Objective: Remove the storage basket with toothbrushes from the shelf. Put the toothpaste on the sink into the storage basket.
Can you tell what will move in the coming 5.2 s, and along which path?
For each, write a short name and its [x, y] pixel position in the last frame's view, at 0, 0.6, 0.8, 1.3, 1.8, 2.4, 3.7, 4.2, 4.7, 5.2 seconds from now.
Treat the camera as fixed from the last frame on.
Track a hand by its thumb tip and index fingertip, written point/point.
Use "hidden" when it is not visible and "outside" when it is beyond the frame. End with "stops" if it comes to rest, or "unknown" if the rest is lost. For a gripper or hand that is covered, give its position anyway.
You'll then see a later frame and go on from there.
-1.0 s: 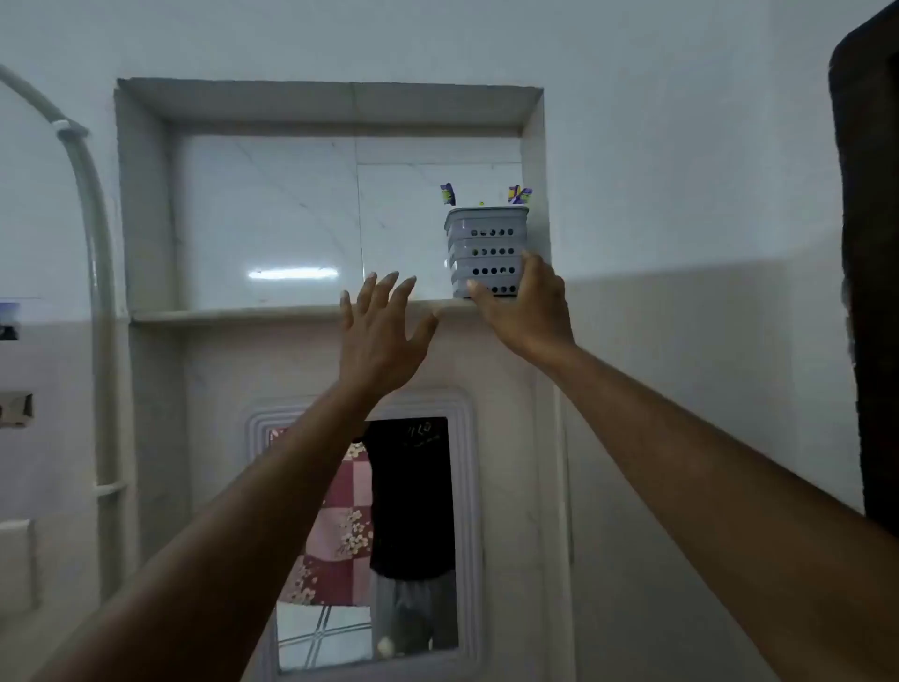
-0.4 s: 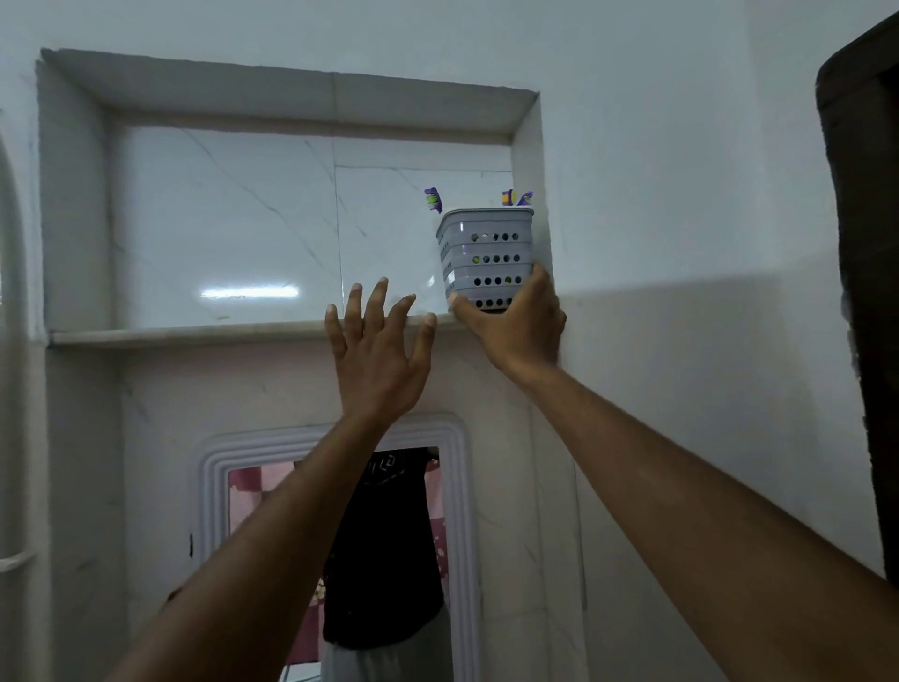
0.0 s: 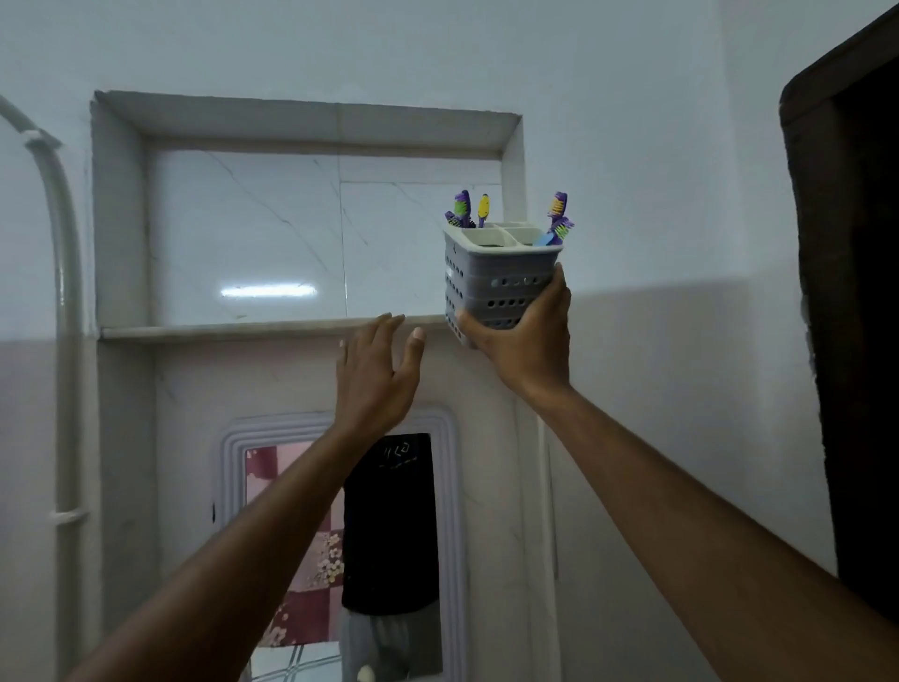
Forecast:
gray perforated toothbrush basket: [501, 281] [502, 567] [484, 680] outside outside outside outside outside outside outside
left hand: [416, 331]/[401, 315] [417, 618]/[383, 578] outside outside outside outside outside outside outside outside
right hand: [457, 312]/[551, 259] [464, 636]/[541, 534] outside/[521, 639] outside outside outside outside outside outside outside

